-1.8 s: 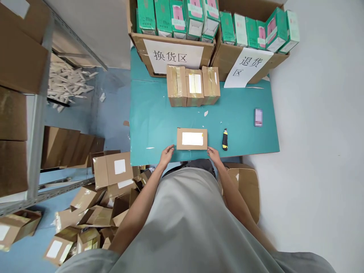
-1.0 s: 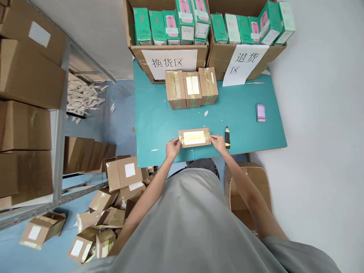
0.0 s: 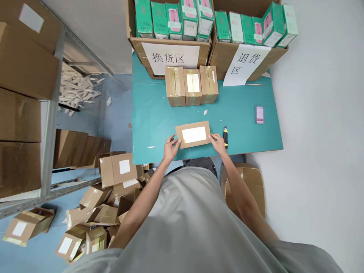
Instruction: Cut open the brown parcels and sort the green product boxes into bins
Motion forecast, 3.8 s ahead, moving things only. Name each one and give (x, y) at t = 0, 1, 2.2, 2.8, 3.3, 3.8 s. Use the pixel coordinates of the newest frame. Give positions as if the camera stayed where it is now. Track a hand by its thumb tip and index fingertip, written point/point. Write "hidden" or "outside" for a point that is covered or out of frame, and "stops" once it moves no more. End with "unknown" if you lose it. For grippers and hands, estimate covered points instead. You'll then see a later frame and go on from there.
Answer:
left hand: (180, 140)/(181, 141) (177, 147)/(178, 146) (176, 145)/(176, 143) (173, 141)/(175, 141) (174, 144)/(175, 142) (170, 135)/(172, 135)
right hand: (208, 136)/(207, 135) (205, 142)/(204, 144) (200, 142)/(201, 141) (205, 137)/(203, 140) (203, 142)/(203, 141) (202, 134)/(201, 135)

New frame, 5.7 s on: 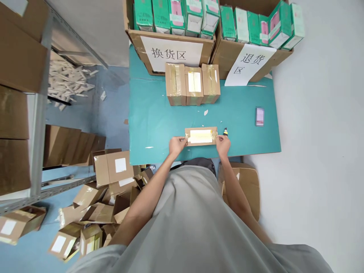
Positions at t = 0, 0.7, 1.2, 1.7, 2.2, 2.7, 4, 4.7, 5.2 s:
small brown taped parcel with white labels: (201, 136) (176, 137) (187, 134) (200, 131) (188, 138) (188, 138) (190, 138) (190, 136) (189, 139)
right hand: (218, 136)/(216, 136) (163, 145)/(161, 147) (198, 131)/(197, 131) (214, 131)/(214, 131) (202, 149)/(201, 148) (203, 144)/(200, 145) (202, 146)/(201, 144) (204, 136)/(205, 134) (203, 136)/(203, 136)

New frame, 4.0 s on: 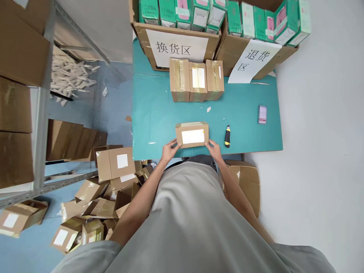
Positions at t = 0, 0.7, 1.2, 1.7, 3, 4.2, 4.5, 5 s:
small brown taped parcel with white labels: (192, 134) (193, 132) (192, 135) (205, 135) (183, 136) stops
left hand: (181, 144)/(181, 143) (176, 133)/(175, 133) (177, 134)/(176, 135) (212, 134)/(209, 138) (178, 92)/(169, 83) (247, 121)/(247, 115) (245, 122)/(243, 119) (242, 124)/(246, 121)
right hand: (204, 142)/(203, 140) (207, 132)/(208, 131) (205, 132)/(205, 133) (219, 133)/(217, 134) (215, 90)/(217, 90) (247, 123)/(250, 120) (243, 124)/(245, 122) (243, 125)/(244, 123)

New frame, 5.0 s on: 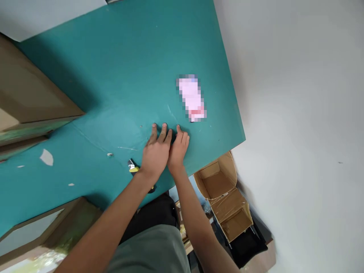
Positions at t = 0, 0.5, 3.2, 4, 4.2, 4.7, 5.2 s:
small brown taped parcel with white labels: (48, 237) (48, 237) (87, 219) (83, 217) (67, 225) (100, 201) (84, 223)
black and yellow utility knife: (140, 174) (140, 174) hidden (124, 222) (98, 239) (67, 241) outside
left hand: (164, 143)/(173, 128) (110, 209)/(99, 184) outside/(2, 249) outside outside (42, 250)/(57, 218) outside/(17, 270)
right hand: (173, 135)/(175, 125) (144, 167)/(154, 155) unknown

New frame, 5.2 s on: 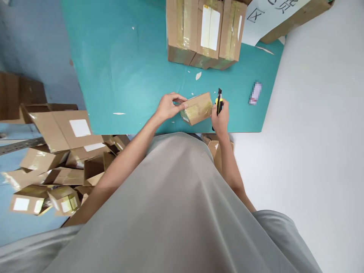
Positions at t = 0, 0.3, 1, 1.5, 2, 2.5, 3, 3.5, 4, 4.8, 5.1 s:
small brown taped parcel with white labels: (197, 108) (195, 108) (190, 111) (177, 116) (179, 115) (181, 115) (181, 115) (177, 115) (180, 110) stops
black and yellow utility knife: (218, 106) (213, 115) (216, 114) (201, 123) (202, 120) (204, 122) (203, 124) (214, 123) (206, 113) (195, 119) (195, 118)
left hand: (190, 105)/(186, 102) (187, 105)/(185, 102) (193, 126)/(188, 97) (187, 131)/(192, 113) (192, 130)/(194, 111) (195, 129)/(197, 110) (194, 126)/(196, 109) (186, 130)/(186, 105) (177, 128)/(160, 95) (196, 125)/(188, 98) (196, 125)/(189, 98)
right hand: (211, 104)/(212, 98) (210, 113)/(210, 106) (211, 107)/(210, 108) (197, 123)/(199, 116) (198, 120)/(202, 115) (202, 122)/(204, 117) (204, 126)/(203, 123) (209, 118)/(208, 117) (201, 112)/(198, 109) (194, 120)/(194, 112) (194, 121)/(195, 110)

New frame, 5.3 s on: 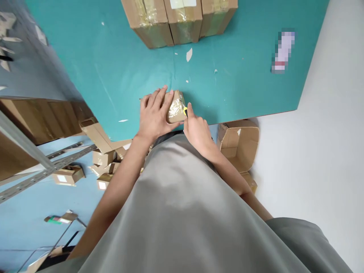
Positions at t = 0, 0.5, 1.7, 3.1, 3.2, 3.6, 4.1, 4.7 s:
small brown taped parcel with white labels: (165, 108) (166, 109) (151, 112) (174, 108) (175, 108) (174, 108) (181, 107) (172, 108)
black and yellow utility knife: (186, 112) (187, 117) (196, 112) (168, 110) (168, 110) (188, 105) (226, 105) (210, 110)
left hand: (186, 122)/(175, 90) (183, 123)/(176, 93) (156, 134)/(134, 96) unknown
right hand: (184, 118)/(188, 101) (182, 122)/(191, 107) (185, 102)/(188, 103) (166, 111)/(166, 108) (166, 110)/(166, 108) (175, 108)/(177, 109) (218, 106)/(214, 107) (198, 103)/(203, 108)

